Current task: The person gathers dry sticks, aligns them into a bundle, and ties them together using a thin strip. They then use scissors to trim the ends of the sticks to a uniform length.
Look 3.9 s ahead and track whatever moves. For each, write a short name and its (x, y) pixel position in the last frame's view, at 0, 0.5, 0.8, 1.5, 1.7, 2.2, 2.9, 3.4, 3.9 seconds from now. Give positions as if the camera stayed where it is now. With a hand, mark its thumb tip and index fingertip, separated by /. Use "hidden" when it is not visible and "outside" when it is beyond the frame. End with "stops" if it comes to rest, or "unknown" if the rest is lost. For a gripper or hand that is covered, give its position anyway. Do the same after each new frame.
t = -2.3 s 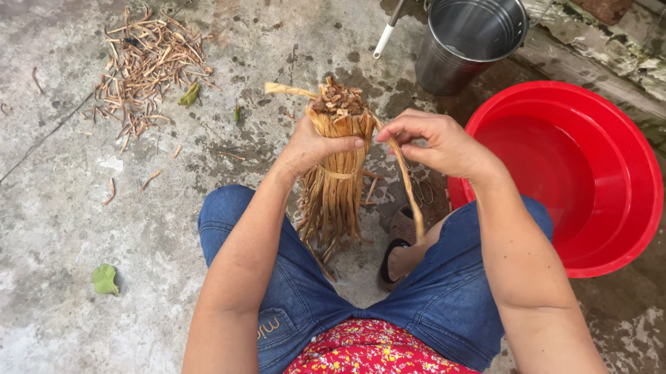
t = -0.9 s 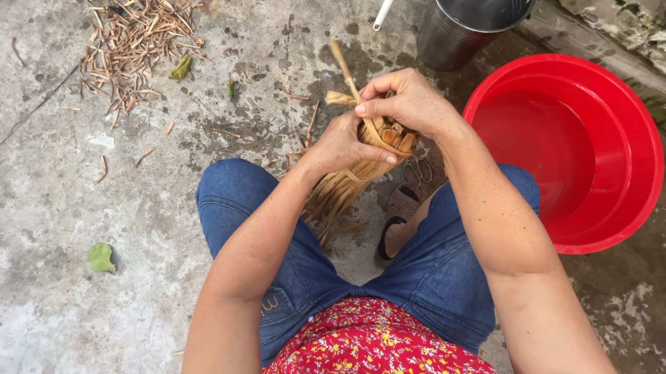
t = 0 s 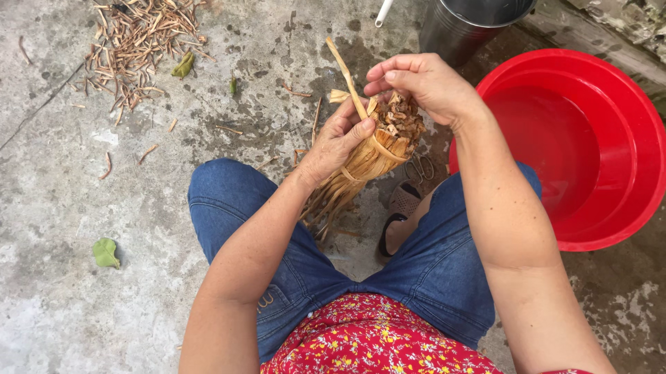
bundle of dry stalks: (362, 163) (358, 166) (346, 163) (341, 160) (337, 151) (343, 159) (357, 122) (389, 118) (393, 109)
thin dried tying strip: (366, 123) (360, 122) (343, 107) (348, 85) (354, 65) (342, 56) (342, 66) (384, 65) (394, 52)
left hand: (372, 121)/(376, 103) (359, 119)/(373, 106) (337, 105)/(352, 107) (336, 92)/(346, 97) (326, 67)/(320, 78) (365, 107)/(337, 65) (344, 88)/(328, 75) (393, 84)/(368, 86) (398, 73)/(382, 54)
right hand: (383, 76)/(369, 81) (371, 100)/(363, 97) (359, 93)/(357, 88) (347, 86)/(341, 80) (349, 67)/(344, 65) (339, 58)/(337, 59) (338, 47)/(346, 46) (390, 22)/(395, 27) (408, 6)/(409, 15)

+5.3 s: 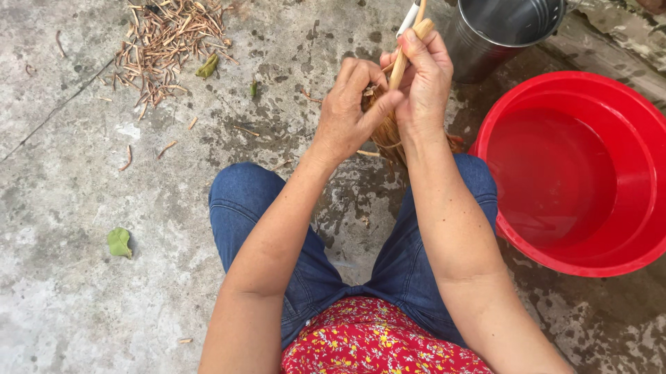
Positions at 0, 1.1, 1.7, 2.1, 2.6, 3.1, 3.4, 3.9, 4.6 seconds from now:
bundle of dry stalks: (387, 130) (367, 149) (375, 158) (377, 160) (372, 153) (374, 162) (371, 163) (378, 165) (369, 167)
thin dried tying strip: (396, 73) (346, 72) (358, 93) (365, 95) (350, 93) (354, 101) (354, 95) (362, 105) (355, 106)
left hand: (396, 92)/(379, 84) (338, 90)/(332, 83) (350, 100)/(347, 96) (359, 103)/(355, 97) (344, 97)/(342, 93) (349, 106)/(350, 95) (350, 105)/(346, 97) (360, 111)/(360, 100) (356, 111)/(356, 105)
right hand: (409, 32)/(409, 38) (369, 83)/(365, 75) (366, 94)/(373, 97) (371, 95)/(369, 113) (351, 89)/(360, 97) (349, 105)/(346, 112) (354, 98)/(362, 88) (368, 97)/(361, 122) (361, 111)/(360, 109)

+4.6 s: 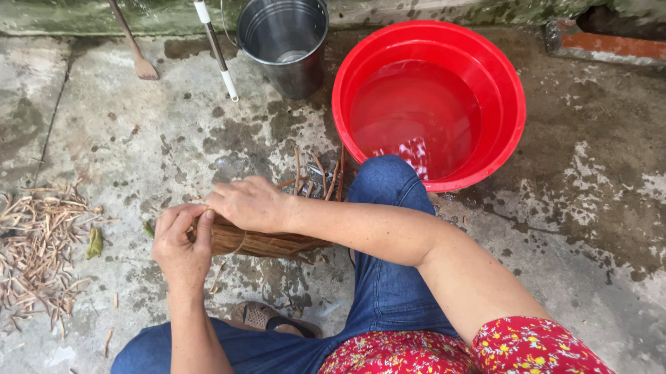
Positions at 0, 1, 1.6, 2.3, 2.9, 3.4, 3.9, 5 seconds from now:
bundle of dry stalks: (260, 241) (263, 236) (262, 246) (260, 246) (260, 257) (252, 253) (249, 254) (264, 254)
thin dried tying strip: (207, 207) (214, 205) (202, 217) (213, 214) (209, 221) (206, 227) (210, 223) hidden
left hand: (209, 213)/(203, 209) (211, 214)/(207, 211) (207, 226)/(199, 220) (208, 222)/(203, 217) (193, 220)/(192, 205) (224, 230)/(177, 202) (210, 228)/(187, 208) (202, 225)/(191, 206)
right hand: (218, 205)/(218, 202) (218, 205)/(230, 200) (206, 221)/(211, 223) (217, 209)/(233, 211) (209, 244)/(213, 235) (206, 213)/(212, 219) (214, 211)/(218, 216) (230, 225)/(233, 227)

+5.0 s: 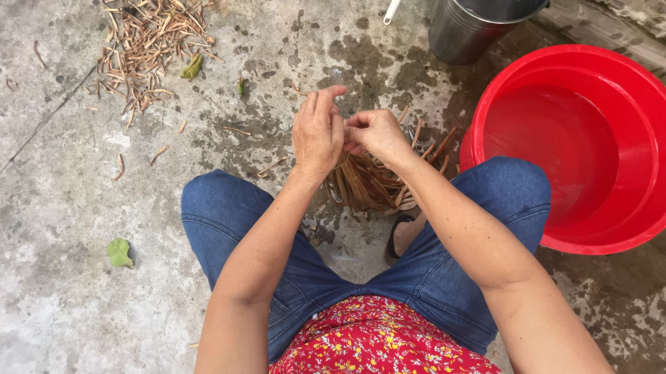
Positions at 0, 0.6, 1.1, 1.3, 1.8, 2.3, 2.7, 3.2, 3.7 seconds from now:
bundle of dry stalks: (359, 175) (359, 177) (352, 174) (353, 177) (356, 179) (352, 177) (349, 178) (349, 177) (356, 159)
left hand: (333, 113)/(341, 89) (342, 114)/(342, 102) (335, 110)/(327, 110) (335, 112)/(326, 112) (345, 113)/(335, 113) (345, 111)/(336, 113) (336, 111)/(327, 112) (342, 110)/(336, 113) (336, 92)/(331, 96)
right hand: (344, 130)/(343, 133) (345, 123)/(344, 131) (343, 124)/(341, 128) (342, 124)/(348, 128) (351, 124)/(356, 127) (357, 121)/(363, 134) (350, 122)/(350, 135) (358, 120)/(363, 133) (352, 111)/(353, 110)

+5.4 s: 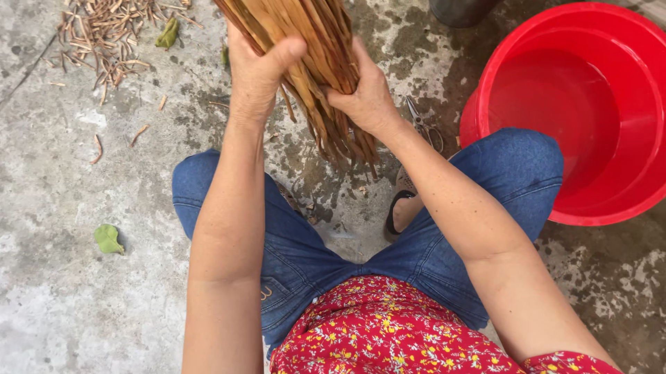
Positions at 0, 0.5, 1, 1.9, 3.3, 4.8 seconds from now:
bundle of dry stalks: (307, 52) (261, 45) (216, 39) outside outside outside
metal scissors: (420, 123) (420, 123) (421, 127) (412, 120) outside outside
right hand: (322, 88)/(334, 41) (365, 132)/(373, 106) (429, 143)/(432, 131) (417, 127)/(423, 121) (432, 14)/outside outside

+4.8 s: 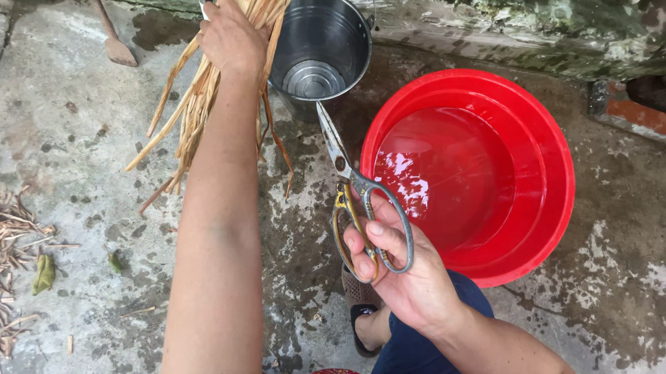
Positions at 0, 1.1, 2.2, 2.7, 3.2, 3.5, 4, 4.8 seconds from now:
bundle of dry stalks: (224, 62) (284, 63) (246, 75) stops
thin dried tying strip: hidden (411, 46) hidden hidden hidden hidden hidden (247, 90)
metal scissors: (349, 177) (375, 152) (224, 246) (261, 222) (306, 205) (273, 204) (231, 264) outside
left hand: (264, 31)/(220, 4) (329, 87)/(316, 25) (207, 295)/(183, 255) (146, 281)/(125, 253) outside (275, 369)/outside outside outside
right hand: (377, 226)/(354, 199) (403, 201)/(380, 174) (259, 294)/(241, 250) (298, 249)/(274, 226) (333, 218)/(307, 211) (290, 210)/(279, 211) (233, 266)/(238, 268) outside

